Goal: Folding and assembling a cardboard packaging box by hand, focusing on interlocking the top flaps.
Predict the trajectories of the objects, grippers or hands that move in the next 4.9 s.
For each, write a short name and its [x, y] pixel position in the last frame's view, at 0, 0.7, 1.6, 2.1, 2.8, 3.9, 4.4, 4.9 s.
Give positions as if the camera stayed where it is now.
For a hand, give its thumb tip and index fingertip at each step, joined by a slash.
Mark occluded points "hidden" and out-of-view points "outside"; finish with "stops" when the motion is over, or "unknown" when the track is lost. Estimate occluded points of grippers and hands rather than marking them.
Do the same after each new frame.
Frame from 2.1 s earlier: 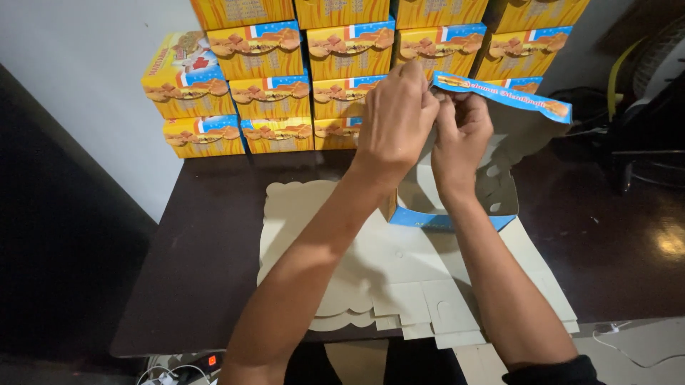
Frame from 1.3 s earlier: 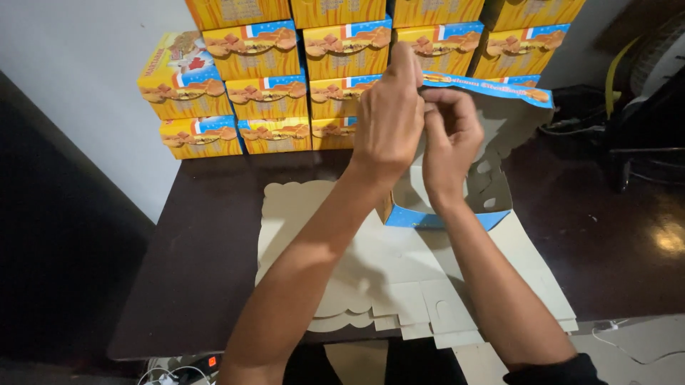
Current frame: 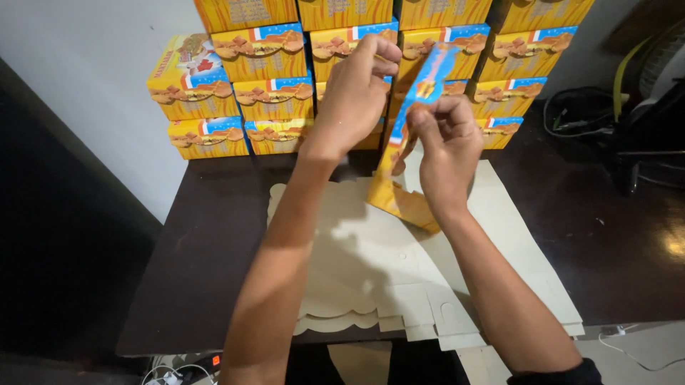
yellow and blue Martabak cardboard box: [415, 150] [360, 170] [383, 147] [370, 155] [393, 178] [399, 198] stops
left hand: [370, 84]/[397, 62] [327, 57]/[339, 81] [344, 135]/[313, 140] [325, 134]/[309, 156] [352, 149]/[347, 162] [354, 166]/[349, 180] [357, 162]/[351, 173] [357, 161]/[353, 170]
right hand: [418, 109]/[428, 121] [428, 126]/[428, 123] [412, 189]/[419, 144] [419, 161]/[424, 152] [442, 146]/[433, 151] [428, 156]/[428, 142] [432, 163]/[429, 142] [435, 157]/[431, 139]

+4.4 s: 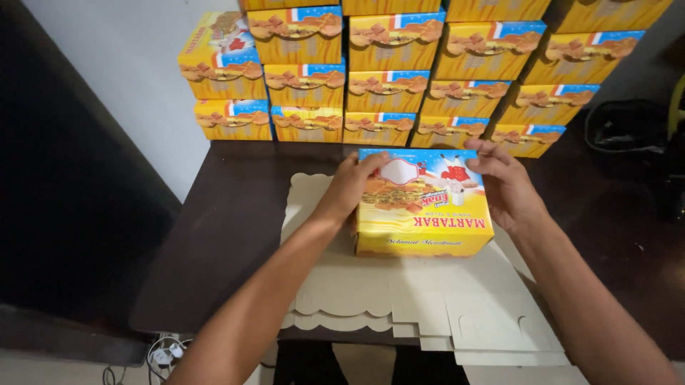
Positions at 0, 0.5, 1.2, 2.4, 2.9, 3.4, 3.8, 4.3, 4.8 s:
yellow and blue Martabak cardboard box: [422, 202] [422, 202] [418, 203] [419, 216] [421, 219] [421, 230] [433, 223] [416, 227] [439, 228]
left hand: [386, 158]/[377, 169] [386, 157]/[380, 165] [386, 159]/[377, 166] [389, 167]/[396, 161] [395, 179]/[393, 173] [404, 187]/[394, 203] [383, 140]/[405, 151] [372, 149]/[389, 167] [399, 141]/[406, 177]
right hand: [466, 166]/[464, 144] [470, 160]/[466, 140] [467, 155]/[466, 156] [456, 171]/[443, 171] [443, 186]/[433, 173] [445, 186]/[423, 176] [483, 157]/[455, 153] [463, 181]/[451, 176] [490, 180]/[471, 174]

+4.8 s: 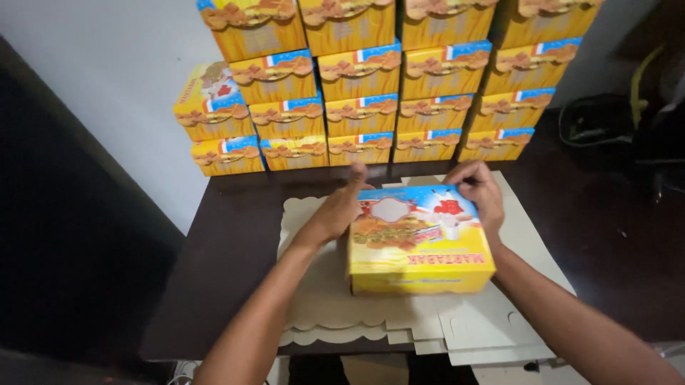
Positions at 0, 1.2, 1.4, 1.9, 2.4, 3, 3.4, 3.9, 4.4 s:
yellow and blue Martabak cardboard box: [420, 237] [186, 65] [183, 55] [189, 52] [178, 45] [194, 127] [353, 194] [362, 185] [369, 203]
left hand: [366, 162]/[384, 193] [131, 59]/[160, 60] [145, 52]/[118, 80] [144, 32]/[152, 65] [142, 45]/[134, 69] [111, 186]/[128, 170] [295, 175]/[300, 171] [325, 204]/[297, 153] [339, 220]/[303, 181]
right hand: [462, 187]/[445, 184] [485, 151]/[480, 156] [486, 151]/[484, 157] [484, 152]/[481, 157] [484, 152]/[482, 159] [469, 155]/[471, 155] [400, 216]/[416, 163] [407, 204]/[439, 137] [428, 200]/[476, 137]

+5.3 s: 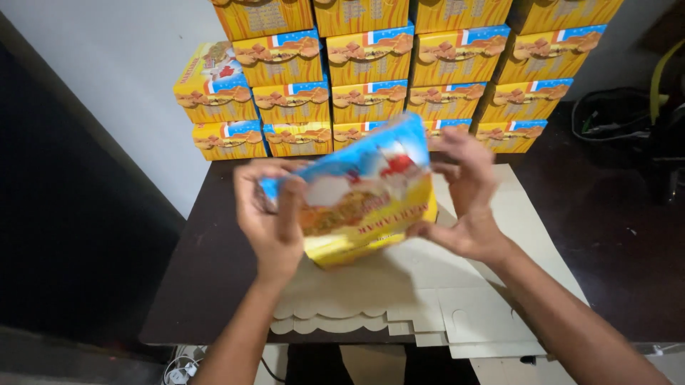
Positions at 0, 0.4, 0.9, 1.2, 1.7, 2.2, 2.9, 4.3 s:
yellow and blue Martabak cardboard box: [359, 195] [350, 200] [349, 202] [349, 201] [352, 201] [353, 200] [345, 203] [339, 205]
left hand: [296, 181]/[281, 180] [304, 159]/[298, 152] [320, 176]/[280, 137] [360, 227]/[359, 186] [352, 252]/[360, 220] [351, 244]/[362, 225] [308, 205]/[258, 155] [276, 186]/[278, 200]
right hand: [404, 228]/[457, 142] [387, 242]/[381, 183] [387, 253]/[381, 203] [391, 241]/[381, 208] [391, 236]/[383, 216] [390, 234]/[383, 215] [405, 226]/[403, 159] [399, 238]/[390, 179]

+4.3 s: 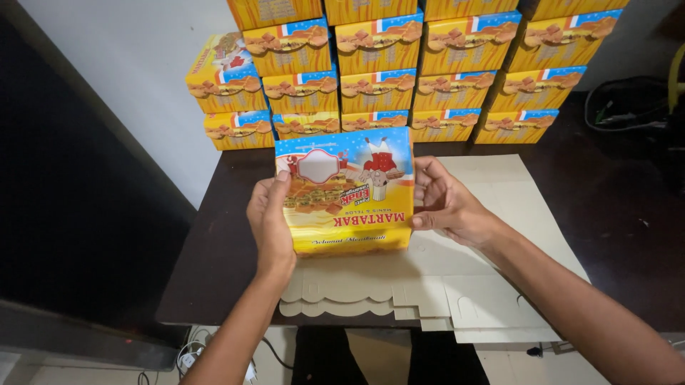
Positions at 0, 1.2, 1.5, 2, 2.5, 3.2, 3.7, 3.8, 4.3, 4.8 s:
yellow and blue Martabak cardboard box: [346, 192] [347, 193] [357, 195] [365, 209] [367, 209] [371, 217] [377, 223] stops
left hand: [284, 174]/[286, 187] [284, 175]/[281, 177] [302, 183]/[299, 176] [311, 179]/[306, 167] [313, 184]/[306, 158] [300, 182]/[312, 174] [314, 192]/[334, 180] [310, 191]/[332, 180] [277, 177]/[269, 140] [353, 317]/[336, 188]
right hand: [405, 224]/[397, 166] [404, 213]/[396, 172] [403, 184]/[421, 148] [405, 183]/[396, 149] [415, 184]/[406, 152] [413, 181]/[401, 159] [408, 190]/[399, 180] [408, 189]/[400, 179] [436, 153]/[426, 147] [453, 153]/[436, 130]

